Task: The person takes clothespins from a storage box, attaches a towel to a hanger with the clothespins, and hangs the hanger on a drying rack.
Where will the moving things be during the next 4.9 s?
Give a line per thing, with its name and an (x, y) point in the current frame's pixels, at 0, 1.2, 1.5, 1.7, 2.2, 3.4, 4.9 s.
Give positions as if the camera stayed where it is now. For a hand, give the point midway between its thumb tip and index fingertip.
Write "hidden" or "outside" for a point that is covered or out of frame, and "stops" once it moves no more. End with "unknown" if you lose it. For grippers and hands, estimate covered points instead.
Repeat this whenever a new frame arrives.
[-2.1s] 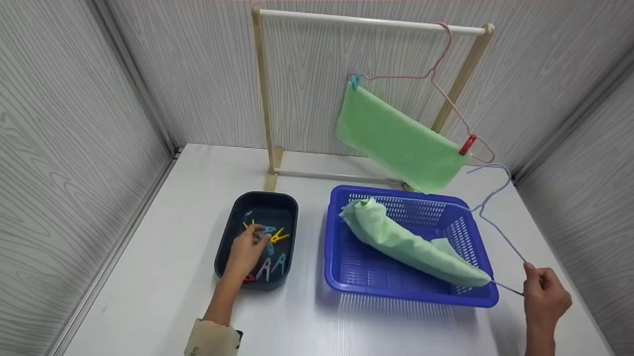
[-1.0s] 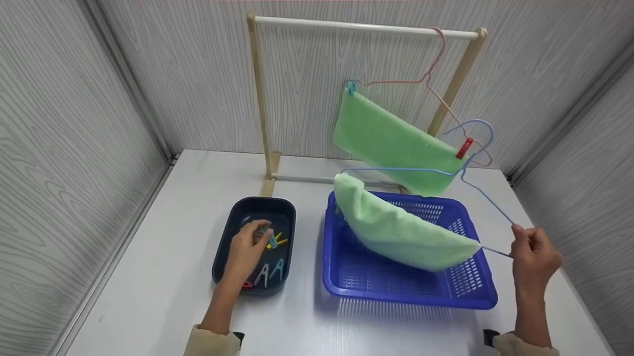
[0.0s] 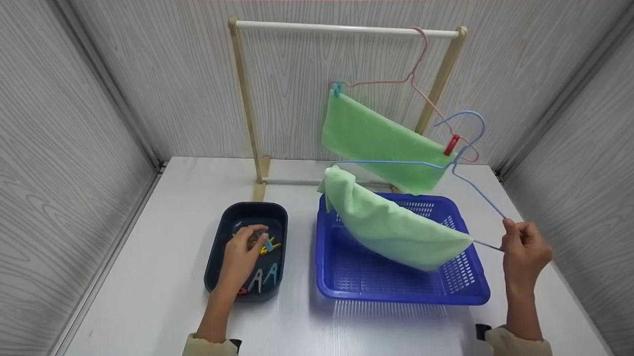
blue wire hanger: (450, 168) (447, 164) (448, 161) (448, 161) (446, 159) (436, 155) (424, 156)
light green towel: (392, 228) (391, 226) (390, 224) (391, 224) (387, 223) (380, 220) (374, 222)
teal clothespin: (267, 243) (266, 241) (265, 236) (265, 235) (267, 229) (275, 211) (295, 179)
left hand: (264, 227) (265, 225) (264, 220) (264, 218) (267, 214) (270, 204) (290, 172)
right hand: (503, 223) (502, 218) (502, 215) (503, 215) (502, 213) (492, 209) (484, 206)

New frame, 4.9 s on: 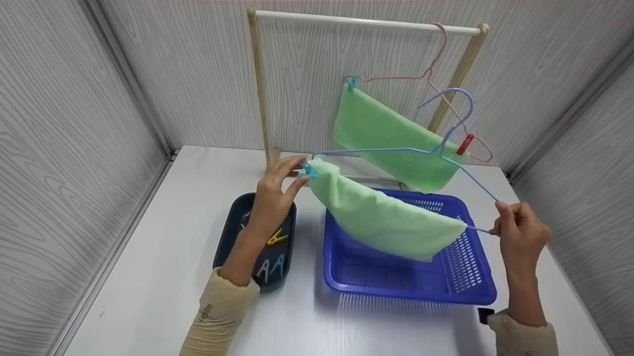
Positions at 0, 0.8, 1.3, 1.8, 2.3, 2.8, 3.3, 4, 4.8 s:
blue wire hanger: (438, 153) (435, 155) (433, 156) (431, 160) (428, 165) (433, 161) (444, 151) stops
teal clothespin: (309, 171) (311, 169) (312, 169) (316, 175) (318, 180) (318, 173) (320, 164) (317, 176) (322, 169)
left hand: (304, 164) (306, 161) (308, 162) (314, 167) (314, 172) (315, 167) (304, 164) (295, 180) (275, 193)

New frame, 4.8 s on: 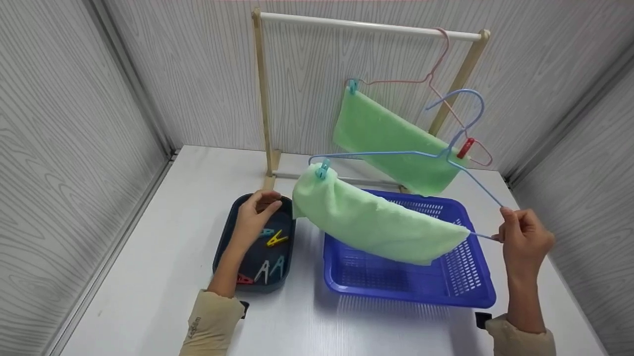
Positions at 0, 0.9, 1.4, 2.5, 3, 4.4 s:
blue wire hanger: (445, 157) (446, 154) (444, 146) (444, 136) (441, 137) (426, 146)
light green towel: (377, 222) (380, 218) (381, 215) (381, 207) (381, 207) (376, 215)
teal clothespin: (323, 170) (330, 163) (329, 161) (332, 152) (330, 154) (318, 172)
left hand: (276, 194) (262, 232) (262, 247) (266, 240) (275, 230) (280, 224)
right hand: (501, 212) (501, 210) (501, 201) (501, 189) (500, 187) (489, 191)

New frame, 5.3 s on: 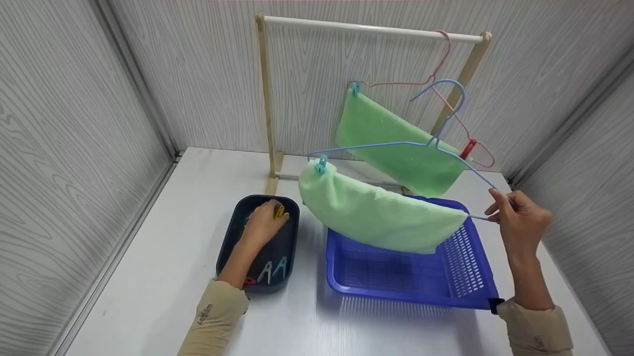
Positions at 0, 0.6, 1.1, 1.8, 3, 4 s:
blue wire hanger: (434, 146) (429, 147) (427, 148) (424, 149) (421, 149) (416, 148)
light green towel: (379, 215) (377, 215) (375, 216) (375, 219) (376, 223) (364, 216)
teal clothespin: (321, 165) (317, 168) (315, 170) (313, 171) (311, 171) (308, 172)
yellow clothespin: (280, 211) (296, 206) (307, 208) (339, 202) (391, 199) (417, 195)
left hand: (280, 207) (296, 201) (307, 203) (340, 198) (392, 195) (418, 191)
right hand: (489, 193) (485, 189) (484, 191) (480, 191) (478, 191) (475, 192)

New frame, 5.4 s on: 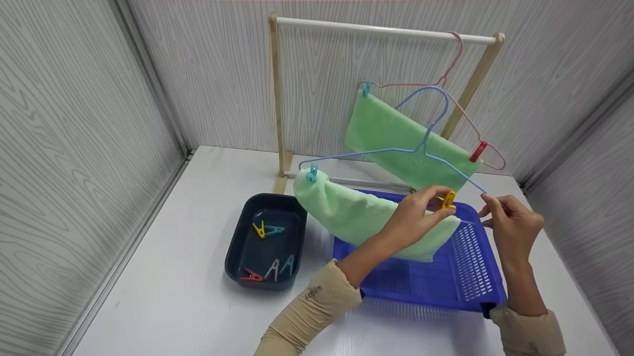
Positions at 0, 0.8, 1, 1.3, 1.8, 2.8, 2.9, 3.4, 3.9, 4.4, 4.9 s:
blue wire hanger: (421, 151) (417, 153) (417, 153) (415, 154) (415, 154) (417, 152) (420, 152) (427, 152) stops
yellow clothespin: (449, 201) (455, 212) (455, 214) (454, 216) (450, 216) (452, 215) (453, 217) (457, 217) stops
left hand: (449, 197) (456, 204) (456, 205) (455, 207) (451, 209) (447, 203) (444, 201) (406, 187) (329, 155) (289, 146) (296, 157)

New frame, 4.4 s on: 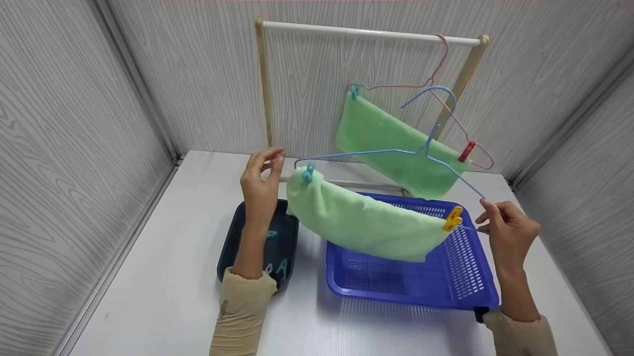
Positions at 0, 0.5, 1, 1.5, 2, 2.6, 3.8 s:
blue wire hanger: (423, 154) (420, 155) (417, 155) (413, 156) (411, 157) (403, 156) (390, 140)
light green towel: (367, 222) (365, 223) (362, 223) (358, 224) (356, 223) stops
teal clothespin: (308, 174) (305, 175) (303, 177) (299, 177) (299, 179) (296, 177) (293, 163)
yellow clothespin: (453, 220) (450, 219) (448, 219) (444, 218) (439, 218) (434, 217) (423, 209)
left hand: (279, 151) (286, 162) (288, 162) (287, 161) (286, 161) (282, 161) (280, 150)
right hand: (479, 200) (478, 199) (473, 200) (470, 203) (471, 207) (473, 211) (468, 203)

